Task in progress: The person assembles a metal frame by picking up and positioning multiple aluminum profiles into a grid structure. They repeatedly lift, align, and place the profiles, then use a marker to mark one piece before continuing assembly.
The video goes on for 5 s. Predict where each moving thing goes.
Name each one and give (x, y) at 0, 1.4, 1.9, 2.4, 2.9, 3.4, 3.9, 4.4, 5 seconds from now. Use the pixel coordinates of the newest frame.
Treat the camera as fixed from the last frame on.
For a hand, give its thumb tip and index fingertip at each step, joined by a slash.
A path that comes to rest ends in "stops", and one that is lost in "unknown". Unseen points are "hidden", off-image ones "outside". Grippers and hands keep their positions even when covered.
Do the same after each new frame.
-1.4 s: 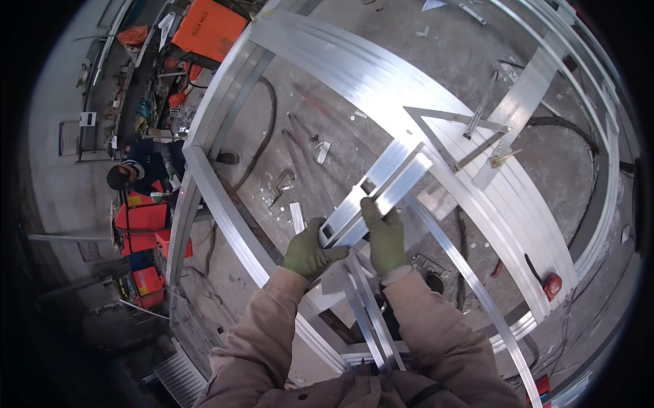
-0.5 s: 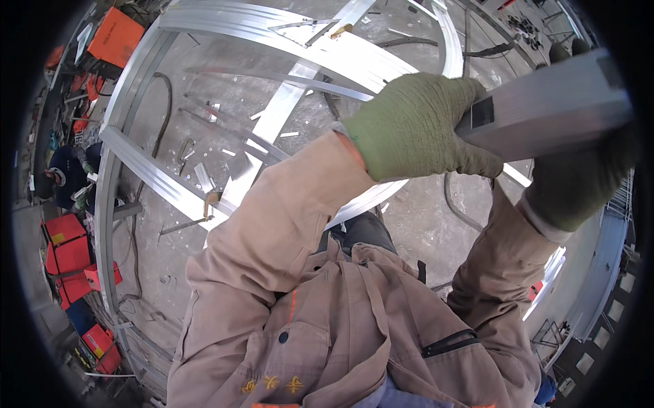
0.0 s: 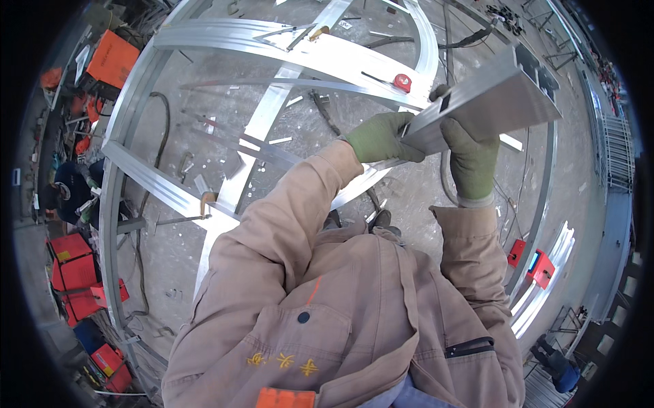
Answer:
aluminum profile with square holes: (450, 112) (442, 114) (444, 116) (442, 121) (459, 136) (466, 167) (455, 161) (456, 178) (525, 249)
aluminum profile with square holes: (465, 122) (453, 129) (451, 134) (446, 138) (463, 148) (464, 177) (452, 177) (451, 190) (522, 257)
left hand: (419, 164)/(422, 130) (406, 166)/(405, 140) (397, 169)/(397, 147) (400, 167)/(394, 147) (402, 180)/(388, 159) (368, 176)/(332, 133) (369, 190)/(357, 142) (358, 188)/(355, 148) (425, 216)/(427, 183)
right hand: (434, 121)/(445, 95) (465, 110)/(468, 78) (465, 117)/(468, 85) (459, 87)/(503, 88) (502, 101)/(525, 98) (586, 189)/(574, 176) (549, 192)/(542, 187) (548, 205)/(538, 195) (555, 243)/(554, 244)

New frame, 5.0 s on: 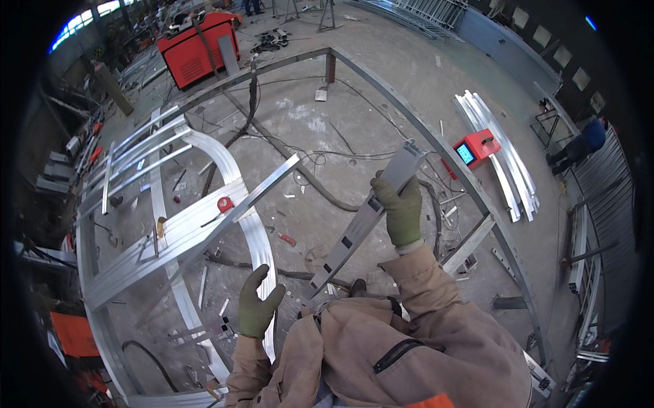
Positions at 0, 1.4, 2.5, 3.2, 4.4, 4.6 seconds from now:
aluminum profile with square holes: (363, 219) (416, 183) (418, 184) (323, 158) (229, 107) (229, 98)
aluminum profile with square holes: (369, 225) (421, 187) (425, 189) (334, 161) (237, 107) (237, 98)
left hand: (282, 288)/(265, 268) (354, 252)/(338, 235) (409, 229)/(389, 204) (327, 197)/(305, 179) (243, 117)/(225, 124) (248, 101)/(232, 114)
right hand: (378, 180)/(389, 174) (424, 155)/(422, 145) (435, 154)/(422, 148) (408, 179)/(376, 172) (334, 38)/(308, 47) (342, 23)/(316, 42)

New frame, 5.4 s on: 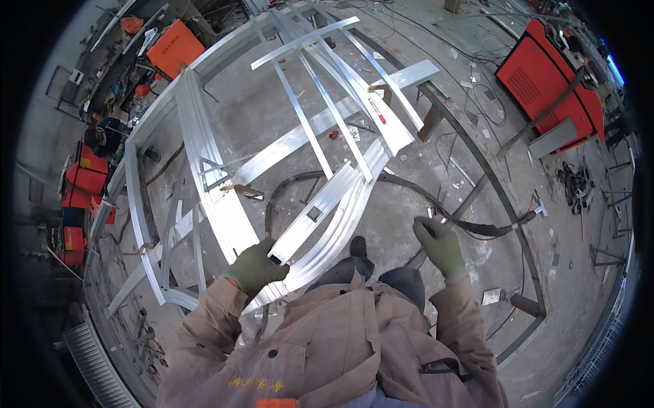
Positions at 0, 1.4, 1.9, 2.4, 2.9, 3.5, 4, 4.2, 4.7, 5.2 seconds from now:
aluminum profile with square holes: (301, 224) (334, 146) (308, 112) (299, 133) (326, 175) (332, 191) (333, 189) (330, 191) (333, 202) (338, 206)
aluminum profile with square holes: (310, 231) (337, 171) (319, 159) (320, 170) (332, 196) (336, 203) (338, 202) (336, 204) (340, 217) (342, 223)
white and red marker: (377, 111) (378, 104) (333, 157) (331, 193) (465, 101) (436, 119) (448, 123) (460, 123) (471, 141) (471, 151)
red marker cap: (382, 119) hidden (328, 159) (310, 178) (291, 199) (293, 213) (281, 210) (272, 210) stops
left hand: (288, 270)/(278, 252) (342, 204)/(325, 194) (315, 206)/(319, 193) (304, 240)/(314, 212) (309, 245)/(303, 210) (311, 253)/(303, 219) (311, 252)/(294, 218) (311, 253)/(288, 218) (301, 248)/(285, 218) (298, 255)/(288, 221)
right hand: (417, 228)/(418, 222) (382, 107)/(384, 107) (329, 152)/(324, 153) (320, 175)/(315, 174) (459, 93)/(460, 94) (434, 113)/(429, 106) (448, 116)/(446, 110) (471, 114)/(461, 103) (454, 137)/(455, 134) (447, 156)/(447, 148)

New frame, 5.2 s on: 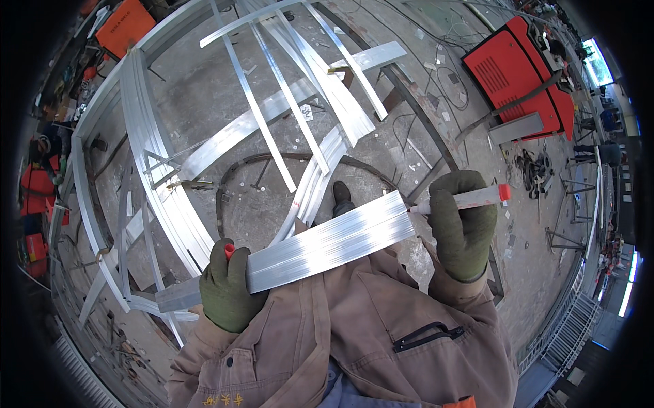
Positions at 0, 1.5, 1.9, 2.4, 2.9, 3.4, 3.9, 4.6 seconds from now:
aluminum profile with square holes: (307, 260) (234, 243) (247, 249) (256, 238) (355, 257) stops
aluminum profile with square holes: (304, 245) (251, 225) (256, 242) (259, 236) (262, 214) (357, 262) (371, 286) (401, 290)
white and red marker: (462, 201) (466, 174) (376, 193) (391, 232) (423, 269) (464, 298) (423, 320) (384, 264)
red marker cap: (229, 249) (225, 225) (254, 230) (250, 225) (274, 246) (312, 278) (376, 324) hidden
left hand: (260, 280)/(245, 250) (252, 260)/(235, 230) (269, 252)/(257, 231) (274, 242)/(257, 225) (268, 224)/(252, 214) (349, 287)/(342, 278) (363, 340)/(355, 334) (379, 316)/(370, 300)
right hand: (432, 198)/(433, 188) (447, 160)/(443, 144) (367, 191)/(366, 180) (379, 227)/(379, 217) (416, 262)/(419, 251) (467, 291)/(455, 281) (422, 320)/(411, 316) (370, 274)/(364, 268)

